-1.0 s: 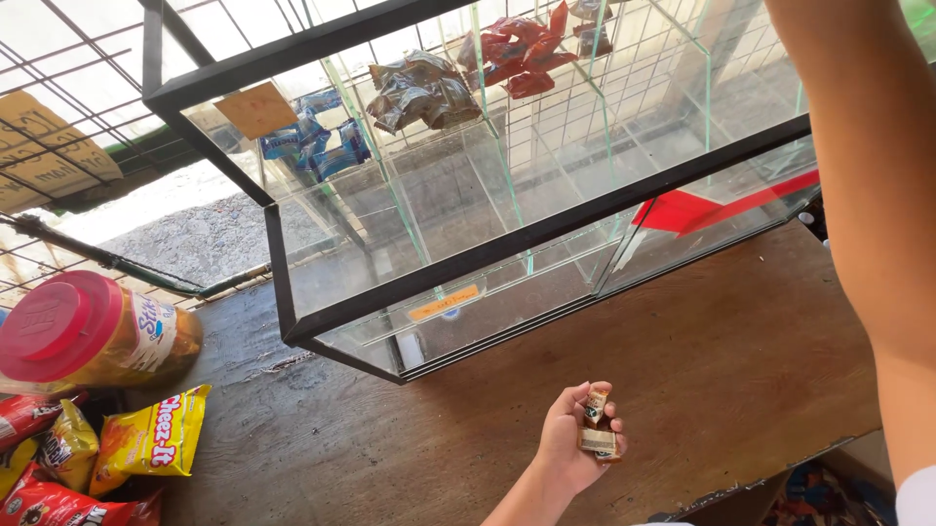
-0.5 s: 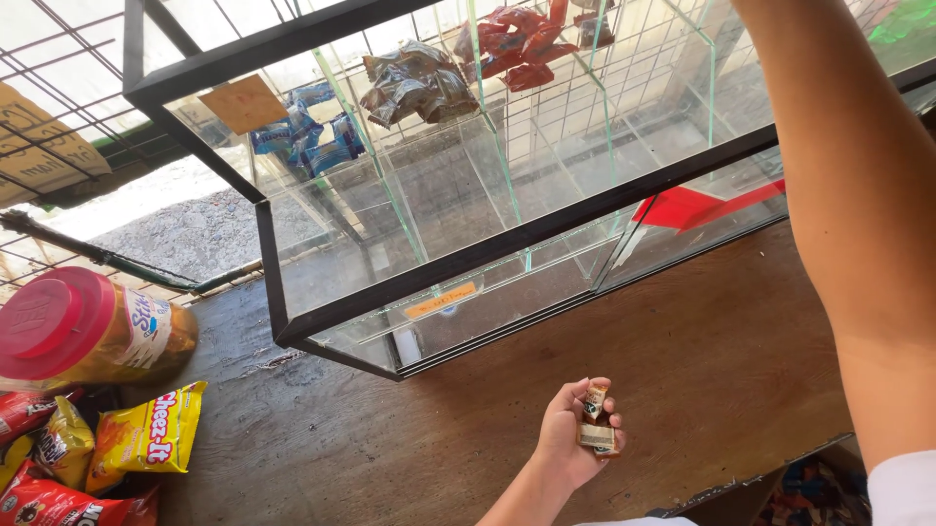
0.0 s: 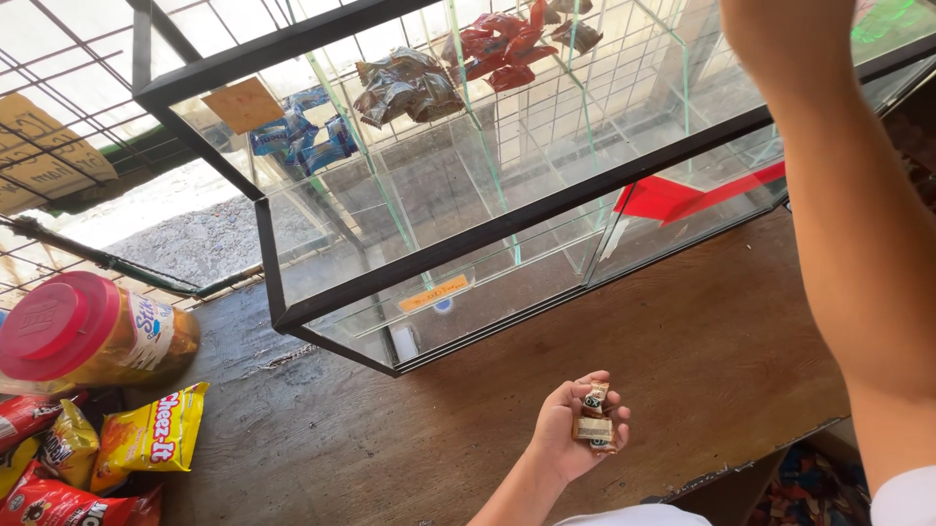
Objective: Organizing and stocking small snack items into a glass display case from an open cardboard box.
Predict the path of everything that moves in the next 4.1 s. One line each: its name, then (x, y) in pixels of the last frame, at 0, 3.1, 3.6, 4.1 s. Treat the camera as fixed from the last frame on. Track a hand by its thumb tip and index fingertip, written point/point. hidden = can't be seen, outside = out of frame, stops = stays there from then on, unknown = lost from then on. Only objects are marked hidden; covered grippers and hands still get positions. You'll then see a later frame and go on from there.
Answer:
small bunch of brown and cream candies: (594, 419) (570, 428) (577, 426) (585, 426)
left hand: (591, 389)/(604, 376) (562, 387)/(573, 385) (564, 376)/(596, 367) (572, 386)/(607, 378)

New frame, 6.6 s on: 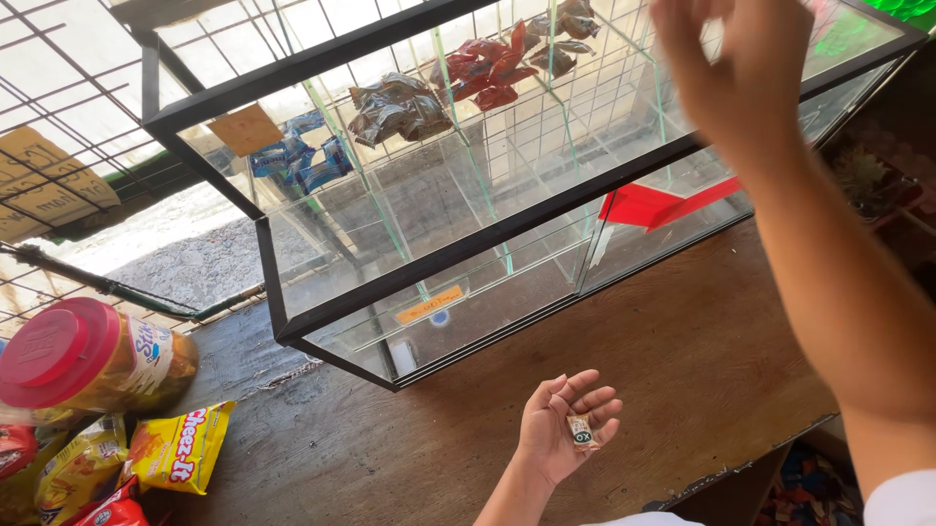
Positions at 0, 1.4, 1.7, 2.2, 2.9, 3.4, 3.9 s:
left hand: (565, 380)/(595, 375) (568, 388)/(594, 388) (572, 394)/(595, 395) (570, 396)/(592, 399) (584, 398)/(607, 401) (656, 455)/(684, 470) (783, 525)/outside
right hand: (667, 63)/(662, 74) (651, 290)/(646, 287) (692, 22)/(702, 41) outside/(686, 9) (703, 225)/(703, 220) outside outside

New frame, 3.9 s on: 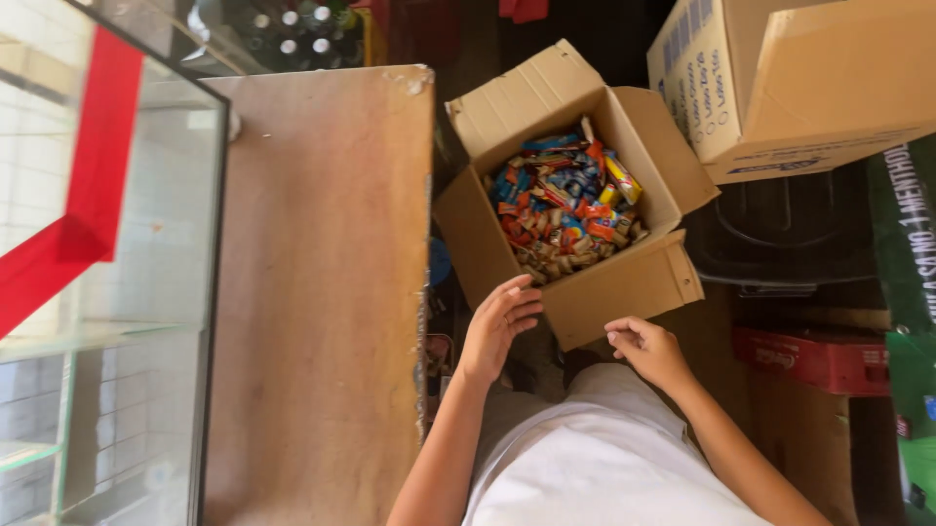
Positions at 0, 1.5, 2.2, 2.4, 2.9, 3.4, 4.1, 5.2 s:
handful of orange and cream candies: hidden hidden hidden (532, 230) (562, 217) (513, 256) (351, 389) (299, 469)
left hand: (511, 290)/(528, 277) (557, 252)/(535, 215) (546, 248)/(537, 214) (542, 239)/(535, 219) (551, 187)/(561, 189) (482, 231)/(497, 225) (307, 383)/(317, 365) (260, 469)/(262, 456)
right hand: (613, 336)/(609, 328) (707, 315)/(703, 313) (700, 312)/(697, 311) (697, 305)/(694, 304) (683, 290)/(679, 287) (627, 265)/(618, 262) (399, 364)/(383, 347) unknown

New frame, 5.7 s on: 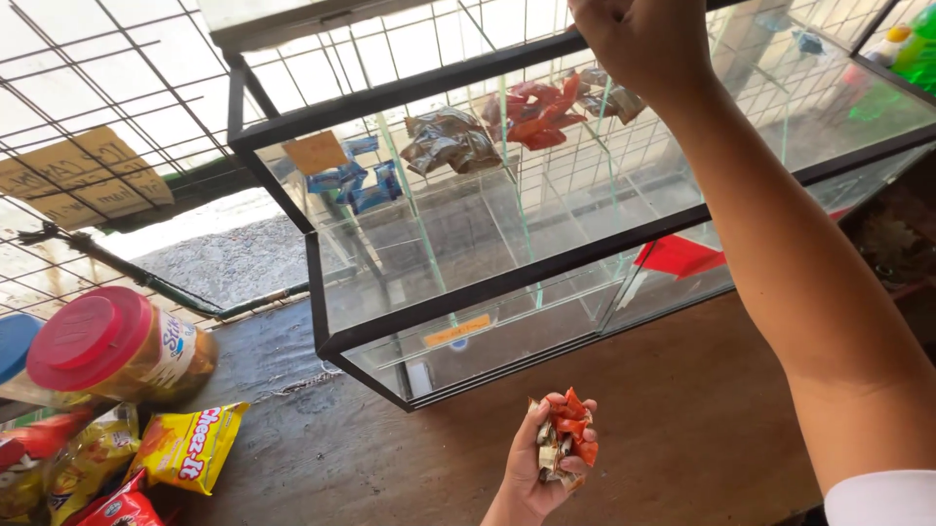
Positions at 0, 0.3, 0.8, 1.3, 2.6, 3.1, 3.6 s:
handful of orange and cream candies: (565, 437) (570, 434) (591, 429) (598, 434) (568, 441) (565, 437) (565, 424)
left hand: (544, 402)/(557, 400) (549, 400)/(565, 397) (572, 392)/(592, 389) (587, 399)/(604, 398) (557, 407)/(579, 409) (552, 402)/(568, 401) (551, 391)/(565, 386)

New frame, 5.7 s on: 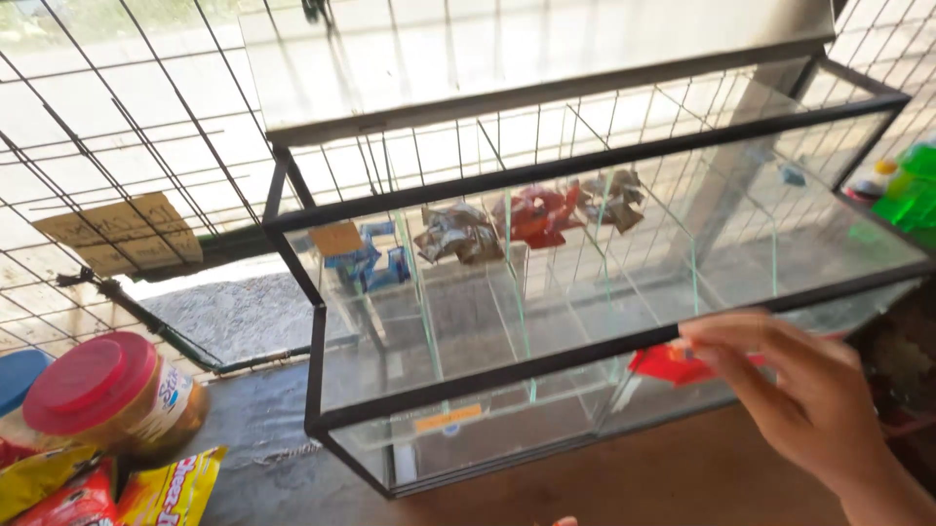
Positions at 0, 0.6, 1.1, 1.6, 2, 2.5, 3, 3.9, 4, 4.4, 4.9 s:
handful of orange and cream candies: hidden hidden outside outside outside outside outside outside outside outside (558, 512)
orange wrapped candy: hidden hidden hidden hidden (618, 496) (625, 484) (680, 252) hidden hidden hidden hidden
right hand: (711, 342)/(702, 327) (555, 95)/(553, 91) (584, 101)/(577, 107) (627, 421)/(624, 405) (636, 496)/(633, 473) (644, 481)/(638, 475) (723, 251)/(730, 243) (577, 87)/(575, 76) unknown

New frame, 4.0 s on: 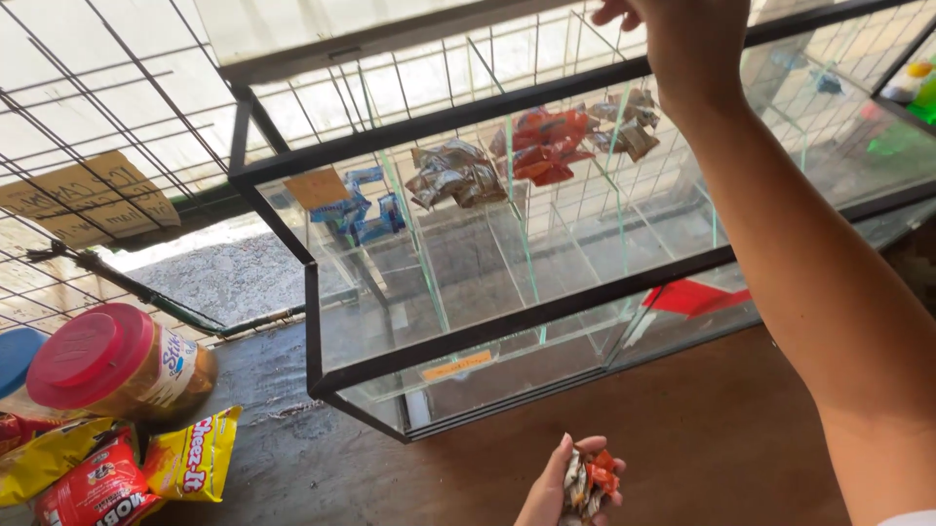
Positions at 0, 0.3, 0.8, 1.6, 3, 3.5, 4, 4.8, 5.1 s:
handful of orange and cream candies: (589, 482) (588, 473) (579, 445) (568, 448) (569, 452) (574, 457) (579, 423) (589, 458) (580, 471)
brown and cream wrapped candy: outside outside outside outside (636, 132) stops
brown and cream wrapped candy: hidden hidden hidden hidden hidden hidden hidden (614, 389) (665, 239)
left hand: (560, 438)/(599, 442) (561, 423)/(604, 424) (556, 399)/(596, 395) (549, 405)/(578, 395) (550, 430)/(578, 426) (552, 407)/(586, 400) (556, 377)/(590, 367) (570, 409)/(601, 405) (564, 425)/(590, 416)

